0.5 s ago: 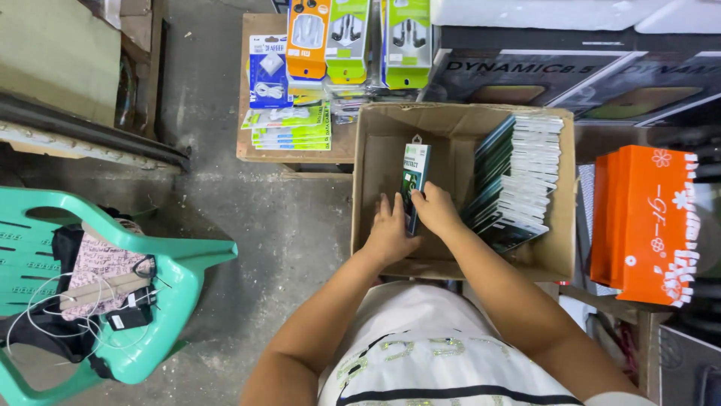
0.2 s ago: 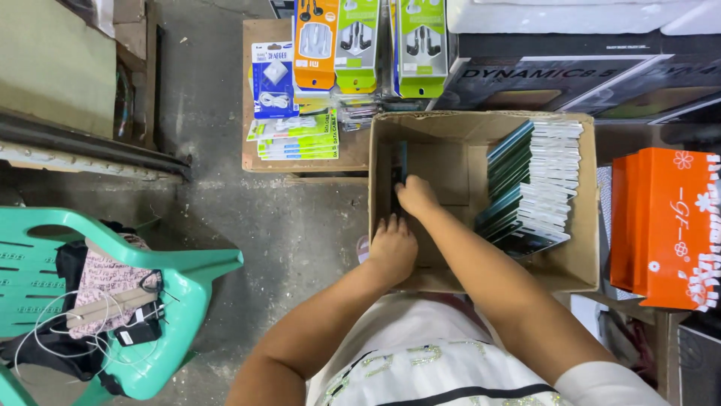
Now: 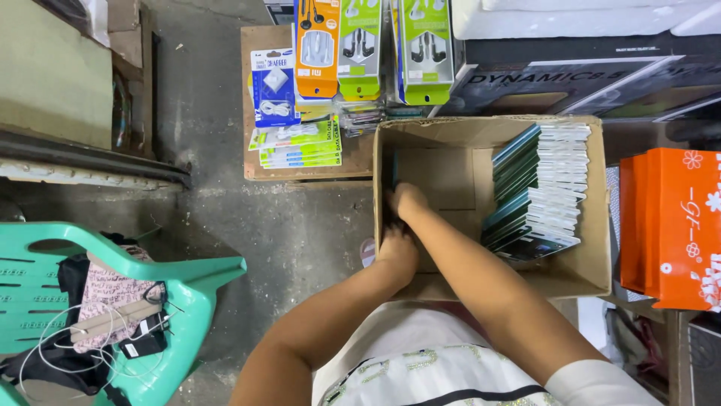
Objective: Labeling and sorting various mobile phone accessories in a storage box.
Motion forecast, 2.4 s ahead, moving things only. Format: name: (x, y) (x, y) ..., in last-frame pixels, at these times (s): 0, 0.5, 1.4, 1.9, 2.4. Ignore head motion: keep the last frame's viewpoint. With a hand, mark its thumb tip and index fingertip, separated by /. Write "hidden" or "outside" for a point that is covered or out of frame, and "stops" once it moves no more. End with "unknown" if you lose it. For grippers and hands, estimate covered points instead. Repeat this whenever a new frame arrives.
dark screen protector pack with white top: (537, 247) (537, 247) (529, 247) (473, 224) (415, 184)
left hand: (408, 261)/(406, 247) (400, 258)/(399, 244) (426, 246)/(424, 222) (459, 219)/(458, 207) (411, 242)/(409, 223)
right hand: (386, 191)/(395, 195) (386, 187)/(389, 189) (536, 242)/(604, 202) (494, 220)/(505, 209) (418, 207)/(424, 195)

